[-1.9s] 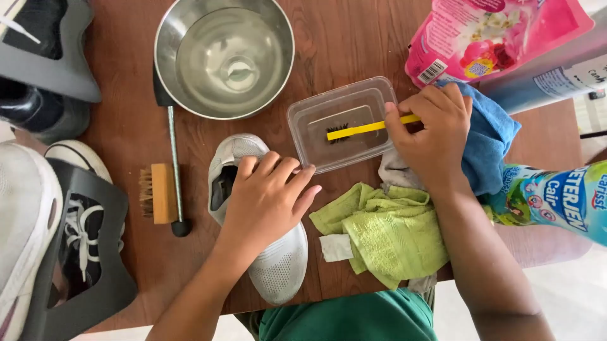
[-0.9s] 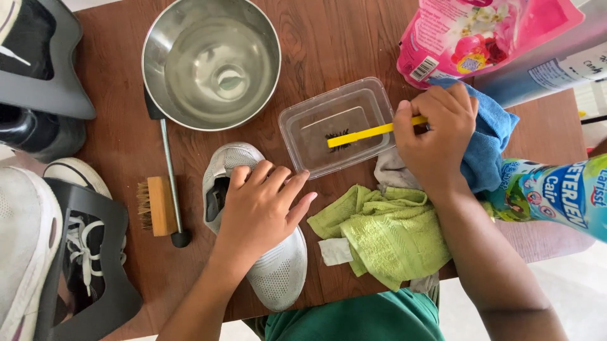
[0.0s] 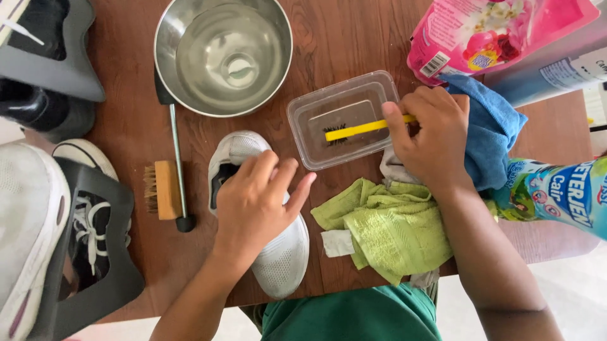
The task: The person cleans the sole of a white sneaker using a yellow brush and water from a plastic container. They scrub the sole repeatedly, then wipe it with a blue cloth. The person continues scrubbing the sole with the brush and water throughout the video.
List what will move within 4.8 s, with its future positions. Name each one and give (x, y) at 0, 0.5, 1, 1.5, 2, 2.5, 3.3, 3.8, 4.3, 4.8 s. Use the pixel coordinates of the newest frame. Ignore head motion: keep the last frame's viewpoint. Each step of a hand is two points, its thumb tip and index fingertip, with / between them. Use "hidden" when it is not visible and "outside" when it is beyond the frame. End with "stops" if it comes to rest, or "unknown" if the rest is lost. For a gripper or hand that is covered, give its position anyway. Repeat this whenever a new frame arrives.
white sneaker with purple sole marks: (265, 218) (281, 249) (270, 281) (295, 259) (293, 254) (279, 240) (281, 234) (277, 235) stops
yellow brush with black bristles: (371, 126) (366, 126) (350, 166) (339, 169) (315, 190) (351, 205) (314, 248) (346, 195) (314, 250) (310, 239)
left hand: (313, 177)/(292, 169) (288, 206)/(289, 209) (265, 229)/(243, 228) (269, 209)/(268, 206) (326, 311)/(270, 235) (286, 269)/(249, 224) (296, 263)/(252, 217) (286, 256)/(250, 219) stops
right hand: (387, 101)/(399, 125) (360, 150)/(389, 135) (342, 245)/(342, 182) (323, 221)/(349, 190) (308, 235)/(329, 186) (346, 170)/(387, 188) (316, 217)/(346, 242) (364, 154)/(379, 189) (327, 204)/(351, 230) (320, 200)/(341, 230)

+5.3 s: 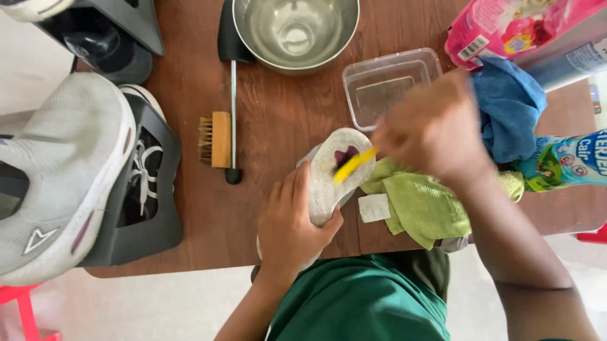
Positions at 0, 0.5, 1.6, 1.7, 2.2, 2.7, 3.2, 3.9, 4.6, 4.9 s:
yellow brush with black bristles: (374, 151) (382, 132) (363, 159) (351, 181) (373, 125) (359, 149) (374, 116) (352, 134) (357, 179) (377, 171)
left hand: (337, 205)/(308, 163) (338, 206)/(312, 164) (341, 201)/(311, 164) (342, 200)/(313, 164) (340, 200)/(311, 164) (341, 197)/(311, 161) (344, 201)/(310, 164) (344, 199)/(305, 167) (326, 190)/(313, 162) (316, 180)/(308, 162)
right hand: (384, 115)/(410, 147) (372, 109)/(408, 126) (360, 123)/(388, 138) (346, 150)/(366, 166) (381, 91)/(408, 120) (357, 111)/(383, 126) (375, 82)/(406, 107) (356, 99)/(384, 124) (370, 141)/(396, 160) (389, 131)/(415, 156)

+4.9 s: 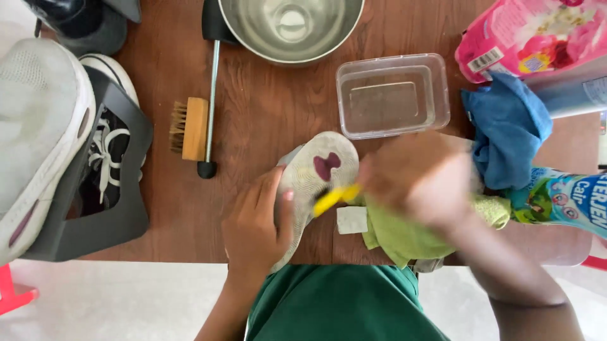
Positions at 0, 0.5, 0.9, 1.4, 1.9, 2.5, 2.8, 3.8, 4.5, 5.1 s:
yellow brush with black bristles: (355, 190) (369, 145) (347, 155) (338, 178) (382, 167) (357, 158) (331, 191) (316, 202) (350, 126) (332, 189)
left hand: (288, 193)/(283, 170) (306, 206)/(284, 170) (316, 207)/(284, 172) (320, 206)/(283, 170) (302, 196)/(280, 170) (322, 208)/(281, 169) (318, 208)/(282, 170) (331, 230)/(265, 167) (329, 228)/(249, 156) (331, 230)/(268, 159)
right hand: (373, 149)/(397, 180) (384, 120)/(406, 153) (357, 118)/(377, 144) (346, 141)/(360, 162) (391, 111)/(416, 140) (364, 117)/(390, 141) (340, 144)/(364, 163) (330, 157)/(349, 179) (355, 100)/(374, 129) (342, 154)/(354, 180)

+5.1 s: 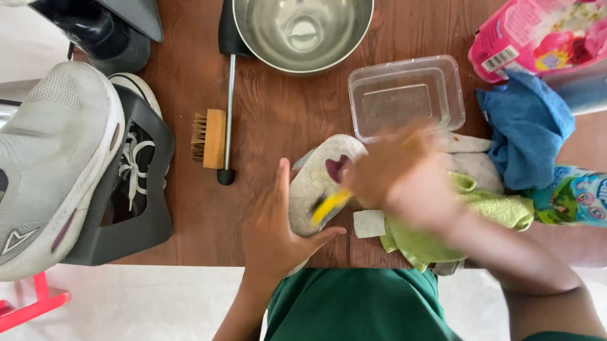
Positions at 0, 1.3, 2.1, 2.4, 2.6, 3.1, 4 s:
white sneaker with purple sole marks: (313, 196) (313, 211) (307, 220) (366, 211) (388, 206) (415, 188) (417, 169)
yellow brush with black bristles: (347, 192) (383, 206) (331, 269) (397, 251) (434, 236) (429, 112) (437, 106)
left hand: (346, 233)/(284, 164) (323, 204)/(290, 192) (269, 279)/(265, 278) (331, 263)/(310, 189) (341, 244)/(346, 166) (364, 223)/(369, 161) (356, 207)/(368, 156)
right hand: (356, 158)/(368, 183) (365, 221)/(389, 212) (337, 284)/(355, 252) (388, 264)/(404, 233) (427, 244)/(435, 222) (442, 97)/(455, 120) (445, 92)/(453, 110)

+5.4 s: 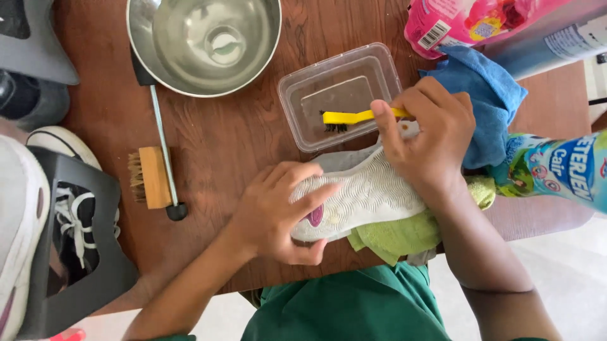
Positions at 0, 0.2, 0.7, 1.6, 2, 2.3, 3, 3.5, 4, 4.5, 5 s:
white sneaker with purple sole marks: (365, 192) (362, 203) (294, 224) (294, 223) (293, 222) (288, 225) (283, 232) (278, 224) (290, 227) (281, 225) (295, 226)
yellow brush with black bristles: (370, 115) (366, 133) (380, 201) (354, 228) (349, 211) (319, 235) (307, 200) (274, 261) (324, 187) (287, 235) (339, 188)
left hand: (328, 239)/(333, 188) (338, 237)/(334, 184) (282, 274)/(255, 238) (292, 267)/(259, 233) (288, 265)/(259, 232) (293, 270)/(254, 235) (291, 269)/(249, 240) (293, 270)/(248, 241) (292, 269)/(250, 238) (293, 269)/(253, 238) (288, 271)/(265, 226)
right hand: (376, 98)/(393, 119) (371, 120)/(400, 143) (376, 174)/(404, 197) (349, 208)/(371, 223) (336, 193)/(349, 215) (298, 217)/(326, 234) (286, 200)/(306, 206) (285, 221)/(288, 244) (307, 176)/(333, 193) (283, 203)/(310, 223) (348, 167)/(362, 192)

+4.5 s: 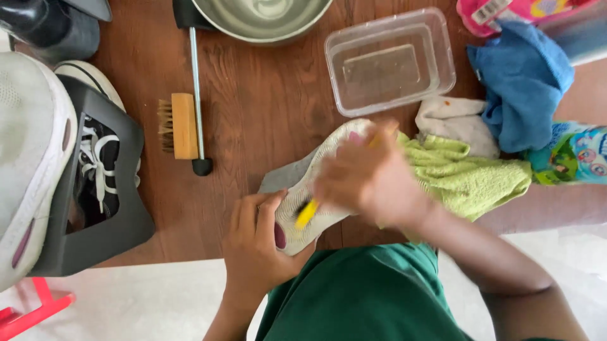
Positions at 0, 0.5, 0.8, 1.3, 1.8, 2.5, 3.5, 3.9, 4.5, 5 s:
white sneaker with purple sole marks: (311, 187) (324, 190) (328, 192) (327, 196) (325, 198) (328, 201) (328, 198) (326, 202) stops
yellow brush with black bristles: (323, 192) (378, 153) (395, 144) (386, 199) (407, 168) (408, 153) (389, 138) (372, 150) (385, 133) (352, 167)
left hand: (319, 233)/(282, 197) (312, 235)/(294, 186) (339, 220)/(304, 171) (336, 222)/(302, 178) (333, 224)/(302, 181) (333, 228)/(303, 186) (335, 228)/(304, 183) (336, 229)/(304, 182) (336, 226)/(303, 180) (340, 228)/(304, 180)
right hand: (323, 159)/(348, 182) (390, 130)/(401, 159) (394, 123)/(407, 152) (389, 173)/(413, 199) (418, 153)/(423, 181) (412, 133)/(426, 162) (387, 116)/(396, 150) (371, 125)/(384, 158) (386, 113)/(401, 149) (352, 134)/(371, 164)

